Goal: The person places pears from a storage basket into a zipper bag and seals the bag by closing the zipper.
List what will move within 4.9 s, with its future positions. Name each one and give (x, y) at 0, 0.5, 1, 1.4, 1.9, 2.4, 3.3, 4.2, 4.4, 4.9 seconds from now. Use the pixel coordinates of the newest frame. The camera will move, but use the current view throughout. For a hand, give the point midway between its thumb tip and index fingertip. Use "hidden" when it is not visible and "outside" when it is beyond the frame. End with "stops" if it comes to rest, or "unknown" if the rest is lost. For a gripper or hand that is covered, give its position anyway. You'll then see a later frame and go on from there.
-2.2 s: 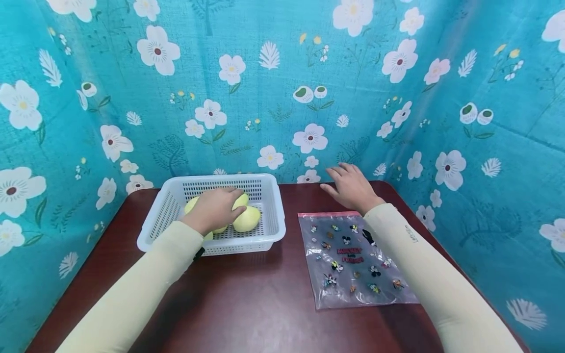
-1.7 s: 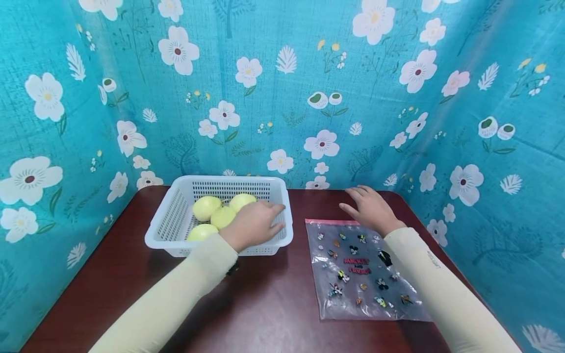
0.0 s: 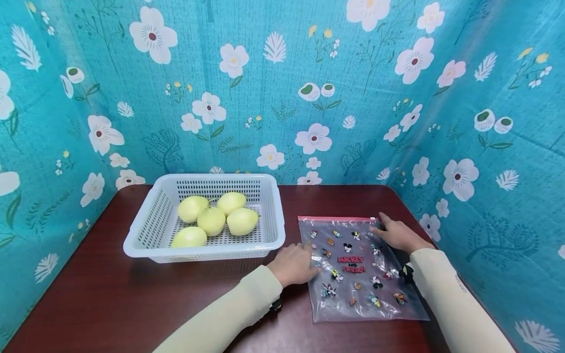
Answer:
clear zipper bag with cartoon print: (356, 266) (356, 263) (353, 264) (354, 266) (365, 264) (368, 243) (361, 199) (317, 213) (316, 214) (312, 208)
left hand: (319, 260) (319, 250) (317, 237) (308, 232) (320, 231) (321, 208) (325, 187) (311, 173) (313, 170) (306, 171)
right hand: (381, 221) (384, 219) (392, 215) (389, 216) (400, 207) (419, 187) (432, 158) (349, 199) (341, 164) (310, 152)

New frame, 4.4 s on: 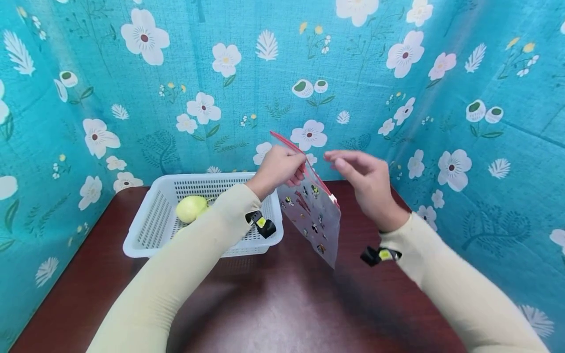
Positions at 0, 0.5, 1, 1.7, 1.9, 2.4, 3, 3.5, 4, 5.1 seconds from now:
clear zipper bag with cartoon print: (313, 209) (309, 204) (316, 201) (329, 201) (328, 201) (324, 203) (319, 203) (324, 204) (320, 205) (319, 212)
left hand: (309, 166) (301, 167) (289, 166) (308, 206) (310, 211) (293, 199) (281, 198) (289, 201) (287, 204) (265, 198)
right hand: (336, 159) (305, 149) (316, 139) (338, 142) (341, 145) (346, 170) (344, 167) (346, 157) (341, 166) (342, 171)

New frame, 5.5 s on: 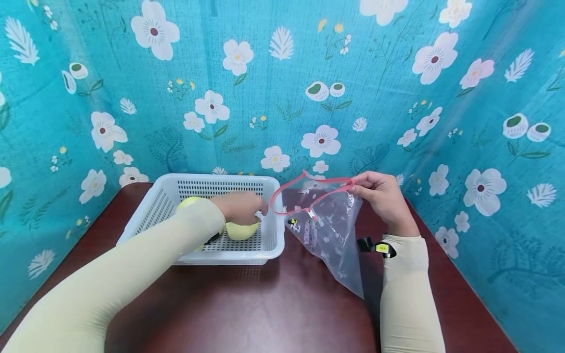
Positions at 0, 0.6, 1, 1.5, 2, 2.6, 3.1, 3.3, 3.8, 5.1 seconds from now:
yellow-green pear: (242, 227) (242, 227) (246, 227) (252, 229) (246, 227) (257, 219) (277, 204) (282, 199) (291, 212) (318, 241)
left hand: (266, 218) (265, 227) (257, 231) (264, 230) (254, 228) (263, 220) (281, 203) (287, 198) (299, 209) (324, 235)
right hand: (354, 184) (351, 187) (346, 187) (343, 188) (343, 188) (343, 187) (344, 187) (342, 188) (338, 191) (333, 194)

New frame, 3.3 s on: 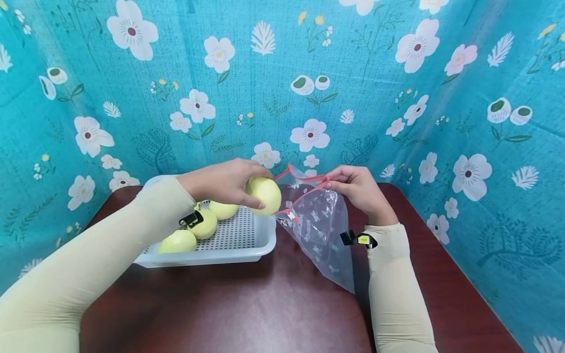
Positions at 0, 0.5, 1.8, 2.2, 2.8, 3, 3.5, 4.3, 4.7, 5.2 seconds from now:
yellow-green pear: (263, 196) (275, 209) (305, 236) (332, 247) stops
left hand: (273, 194) (286, 205) (313, 229) (312, 229) (304, 226) (298, 224) (277, 212) (241, 205) stops
right hand: (329, 182) (324, 185) (320, 188) (319, 188) (320, 188) stops

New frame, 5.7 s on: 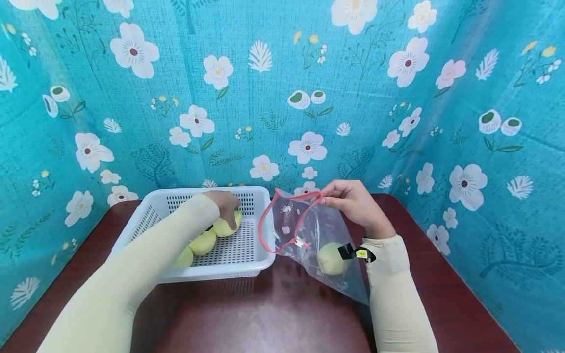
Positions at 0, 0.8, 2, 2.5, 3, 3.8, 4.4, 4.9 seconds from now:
yellow-green pear: (227, 224) (229, 228) (231, 228) (231, 222) (236, 219) (247, 225) (272, 234) (285, 230)
left hand: (241, 221) (245, 223) (244, 227) (243, 221) (247, 220) (257, 226) (278, 236) (291, 236)

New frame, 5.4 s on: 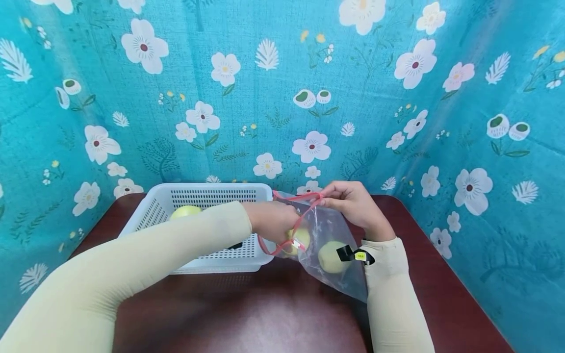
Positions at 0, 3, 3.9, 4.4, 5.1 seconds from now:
yellow-green pear: (297, 239) (327, 231) stops
left hand: (298, 247) (323, 232) (258, 220) (232, 214) (207, 221)

